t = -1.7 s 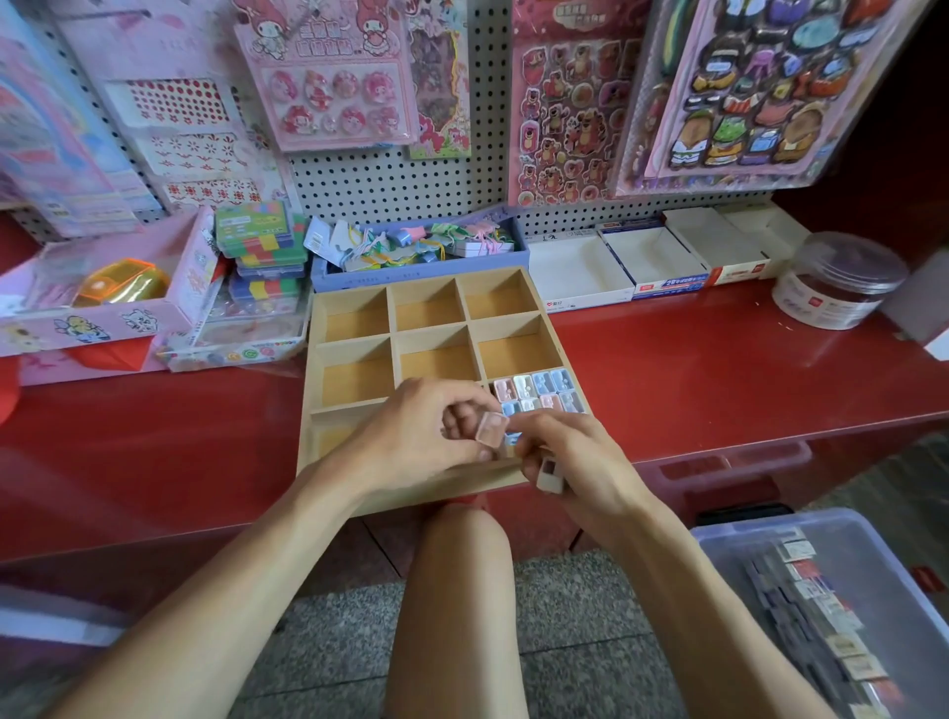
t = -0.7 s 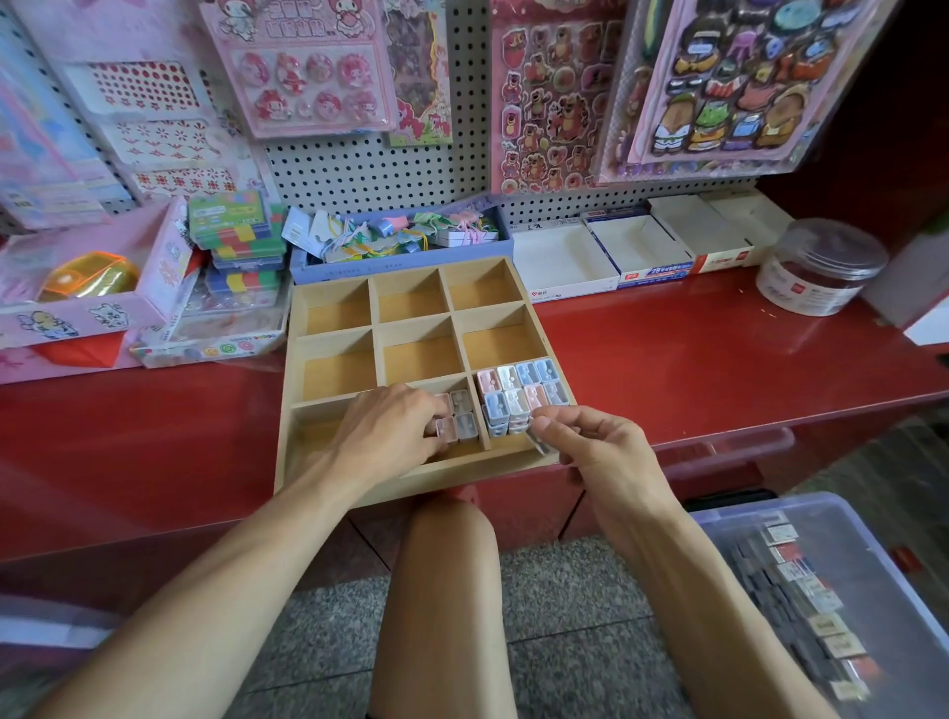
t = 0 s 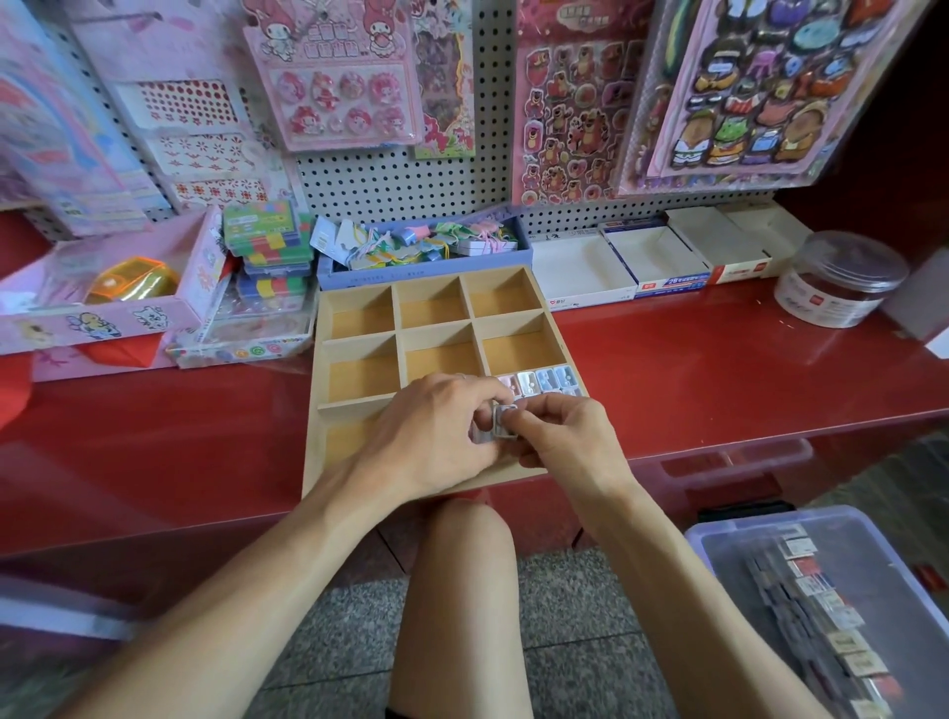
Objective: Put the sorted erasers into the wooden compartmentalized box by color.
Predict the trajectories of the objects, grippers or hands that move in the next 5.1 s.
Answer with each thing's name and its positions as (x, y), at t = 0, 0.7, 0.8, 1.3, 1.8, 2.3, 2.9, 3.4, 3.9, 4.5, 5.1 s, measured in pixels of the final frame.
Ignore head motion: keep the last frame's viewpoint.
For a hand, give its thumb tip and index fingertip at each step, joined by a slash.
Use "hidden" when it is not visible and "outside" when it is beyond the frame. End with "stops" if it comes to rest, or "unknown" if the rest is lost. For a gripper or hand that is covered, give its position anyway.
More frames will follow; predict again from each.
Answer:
blue-labelled white eraser: (504, 420) (447, 438) (448, 438) hidden hidden hidden hidden hidden hidden hidden hidden
left hand: (502, 437)/(514, 412) (457, 447)/(442, 428) (459, 450)/(443, 428) (494, 413)/(499, 405) (732, 533)/(752, 535) (797, 574)/(807, 586) (745, 587)/(726, 581) stops
right hand: (507, 413)/(503, 421) (640, 398)/(626, 393) (646, 398)/(631, 393) (695, 416)/(682, 410) (939, 587)/(912, 571) outside (700, 589)/(709, 581) (670, 572)/(665, 572) (682, 599)/(675, 595) (733, 660)/(732, 653) (707, 659)/(696, 651)

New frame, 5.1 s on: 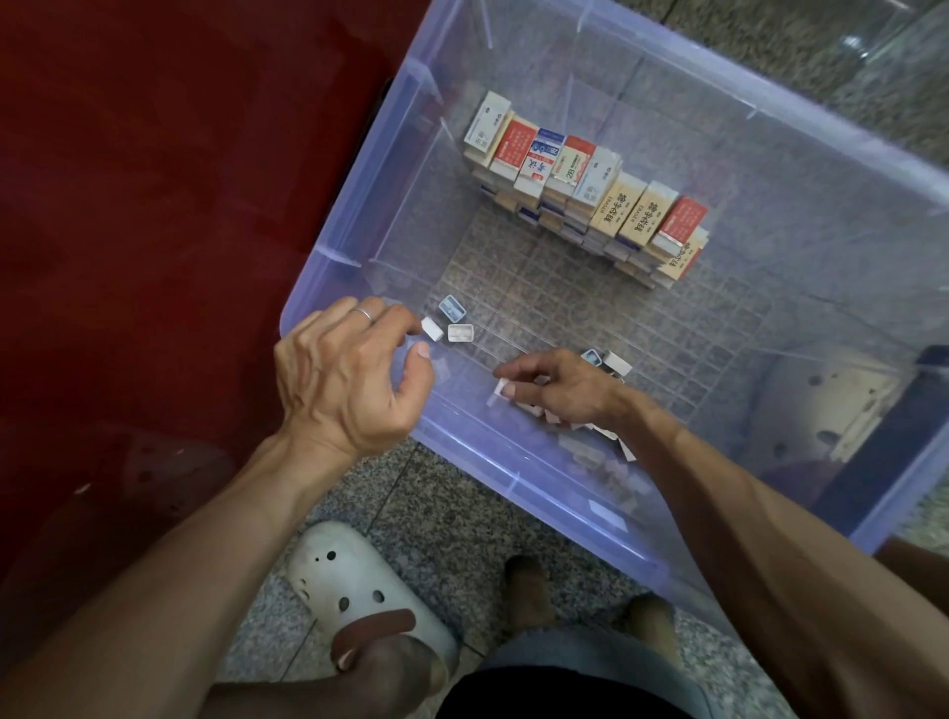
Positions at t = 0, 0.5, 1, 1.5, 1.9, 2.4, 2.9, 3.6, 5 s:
small white eraser: (500, 390) (491, 339) (198, 645) hidden hidden outside outside hidden hidden
left hand: (423, 336)/(413, 333) (414, 312)/(423, 322) outside unknown
right hand: (503, 385)/(494, 379) (493, 342)/(492, 330) (165, 712)/(203, 592) unknown

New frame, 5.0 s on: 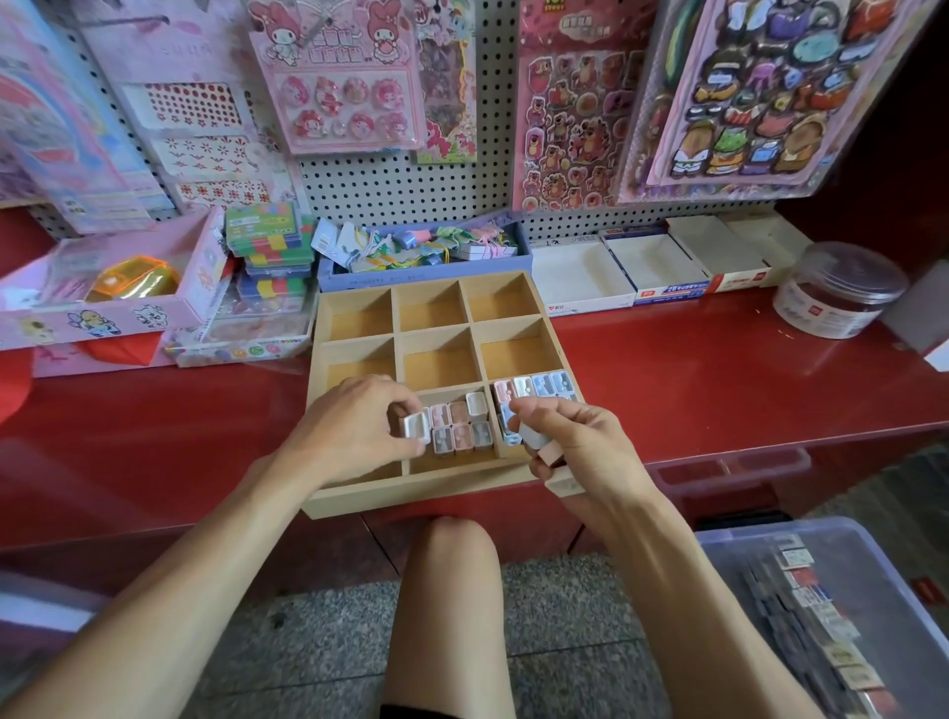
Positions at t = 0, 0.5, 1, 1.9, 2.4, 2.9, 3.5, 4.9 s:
small white eraser: (417, 427) (423, 439) hidden hidden hidden hidden hidden (423, 447)
blue wrapped eraser: (534, 434) (536, 439) (528, 445) (487, 418) (452, 408) (456, 403) hidden (457, 406)
blue-labelled white eraser: (564, 482) (566, 485) (557, 490) (547, 489) (579, 481) (575, 476) (574, 468) (435, 404)
pink wrapped eraser: (550, 452) (553, 456) (547, 461) (528, 462) (566, 449) (568, 442) hidden (569, 432)
left hand: (427, 446)/(427, 421) (429, 450)/(434, 410) (465, 435)/(456, 412) (498, 442)/(508, 398) (470, 419)/(464, 384) (478, 414)/(467, 388) (574, 464)/(591, 445) (439, 416)/(443, 392)
right hand: (513, 410)/(508, 420) (529, 422)/(515, 422) (519, 430)/(535, 415) (494, 400)/(503, 443) (550, 399)/(536, 414) (555, 398)/(543, 403) (576, 393)/(562, 407) (571, 390)/(552, 406)

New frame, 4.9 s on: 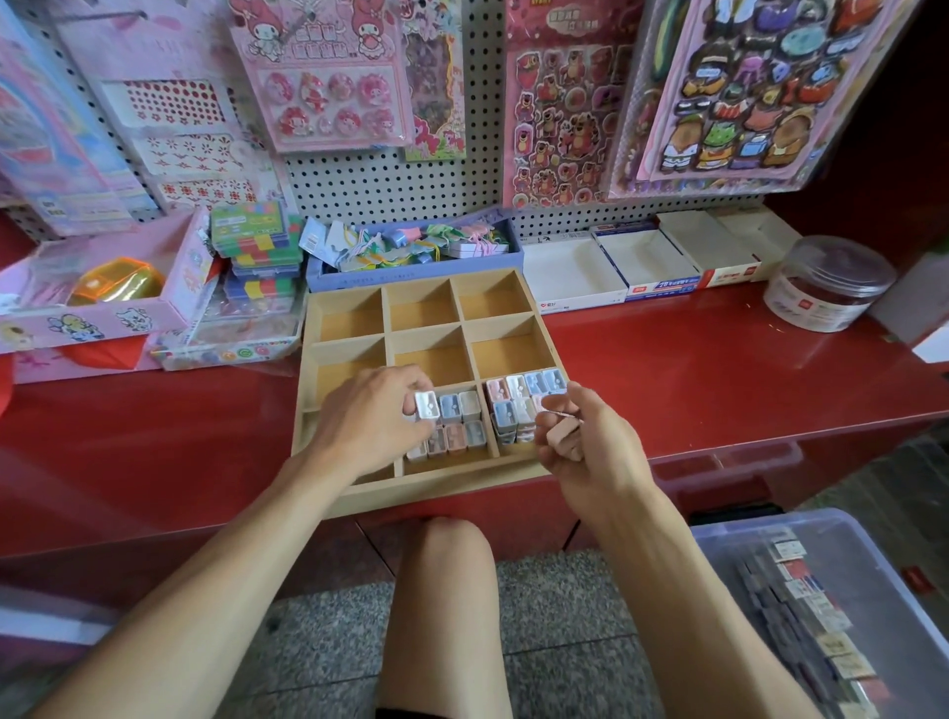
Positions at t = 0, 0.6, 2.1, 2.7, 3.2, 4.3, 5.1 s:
pink wrapped eraser: (562, 430) (543, 424) (409, 416) (410, 414) hidden hidden hidden
small white eraser: (572, 446) (562, 452) (521, 428) (521, 434) (500, 431) (470, 427) hidden
left hand: (431, 417)/(434, 392) (432, 415)/(430, 391) (420, 425)/(427, 396) (416, 425)/(415, 417) (508, 451)/(507, 421) (474, 435)/(474, 416) (601, 490)/(610, 488)
right hand: (563, 388)/(544, 404) (529, 427)/(533, 428) (510, 413)/(508, 398) (515, 429)/(515, 411) (491, 431)/(508, 428) (644, 403)/(633, 406) (780, 481)/(765, 477)

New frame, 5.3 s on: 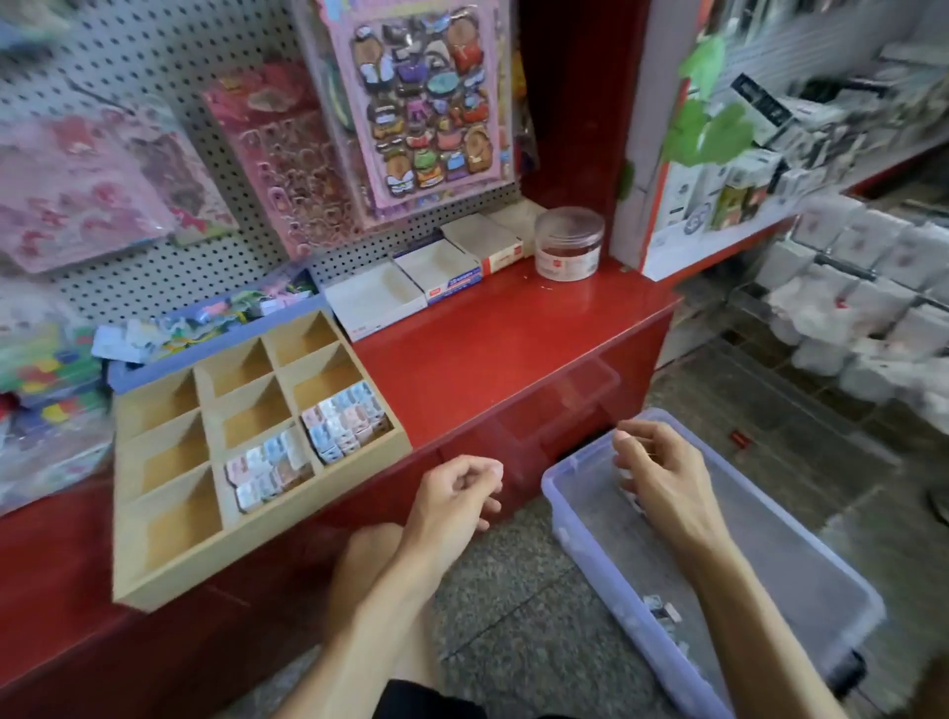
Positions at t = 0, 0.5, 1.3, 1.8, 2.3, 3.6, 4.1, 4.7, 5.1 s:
small white eraser: hidden hidden hidden hidden hidden (703, 612) (683, 548) (546, 473) (415, 438)
pink wrapped eraser: hidden hidden hidden hidden hidden hidden hidden (529, 426) (443, 396)
bunch of blue and pink erasers: hidden hidden hidden hidden hidden (678, 579) (667, 515) (533, 446) (450, 418)
left hand: (496, 468)/(506, 472) (630, 476)/(636, 487) (629, 503)/(614, 507) (625, 502)/(611, 504) (625, 499)/(612, 500) (609, 493)/(608, 495) (590, 492)/(598, 494) (548, 482)/(549, 465) (402, 430)/(417, 435)
right hand: (619, 432)/(610, 428) (746, 553)/(742, 554) (651, 643)/(632, 623) (682, 692)/(661, 655) (691, 710)/(661, 680) (664, 550)/(664, 547) (659, 483)/(656, 491) (526, 411)/(524, 427) (437, 381)/(433, 394)

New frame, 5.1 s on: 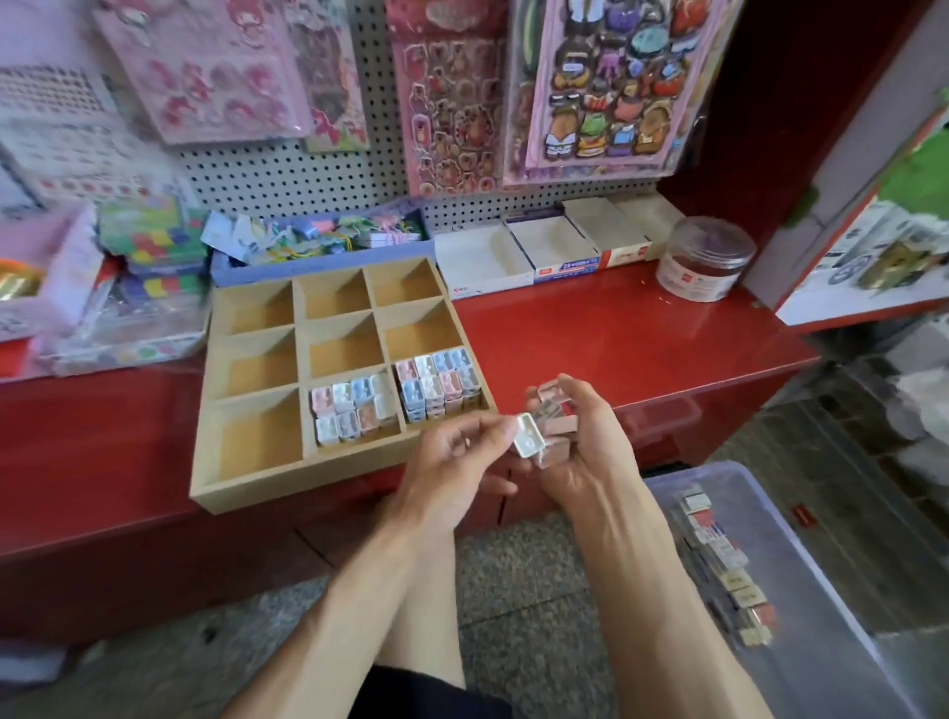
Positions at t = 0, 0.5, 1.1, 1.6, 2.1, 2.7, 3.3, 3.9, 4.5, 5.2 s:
small white eraser: (526, 434) (355, 413) (360, 414) hidden hidden (359, 413) (359, 413) (359, 413) (359, 413) hidden
pink wrapped eraser: (555, 452) (500, 437) (496, 440) (469, 435) (403, 410) (337, 419) (340, 417) (341, 417) (342, 416) hidden
pink wrapped eraser: (552, 393) (491, 370) (486, 373) (460, 371) (451, 378) (441, 388) (414, 408) (364, 403) (319, 420) hidden
bunch of blue and pink erasers: (553, 418) (497, 402) (492, 404) (466, 399) (448, 385) (452, 436) (433, 455) (394, 446) (422, 430) (414, 444)
left hand: (517, 423)/(530, 433) (353, 406)/(360, 398) (359, 421)/(359, 406) (373, 402)/(363, 388) (408, 414)/(403, 405) (327, 402)/(340, 403) (335, 412)/(346, 399) (360, 423)/(373, 398) (331, 431)/(330, 406) (398, 430)/(397, 402)
right hand: (548, 375)/(543, 388) (486, 359)/(478, 366) (478, 362)/(468, 367) (454, 359)/(450, 362) (447, 349)/(445, 348) (431, 382)/(427, 401) (405, 409)/(402, 427) (357, 398)/(354, 427) (404, 424)/(401, 407) (387, 396)/(378, 411)

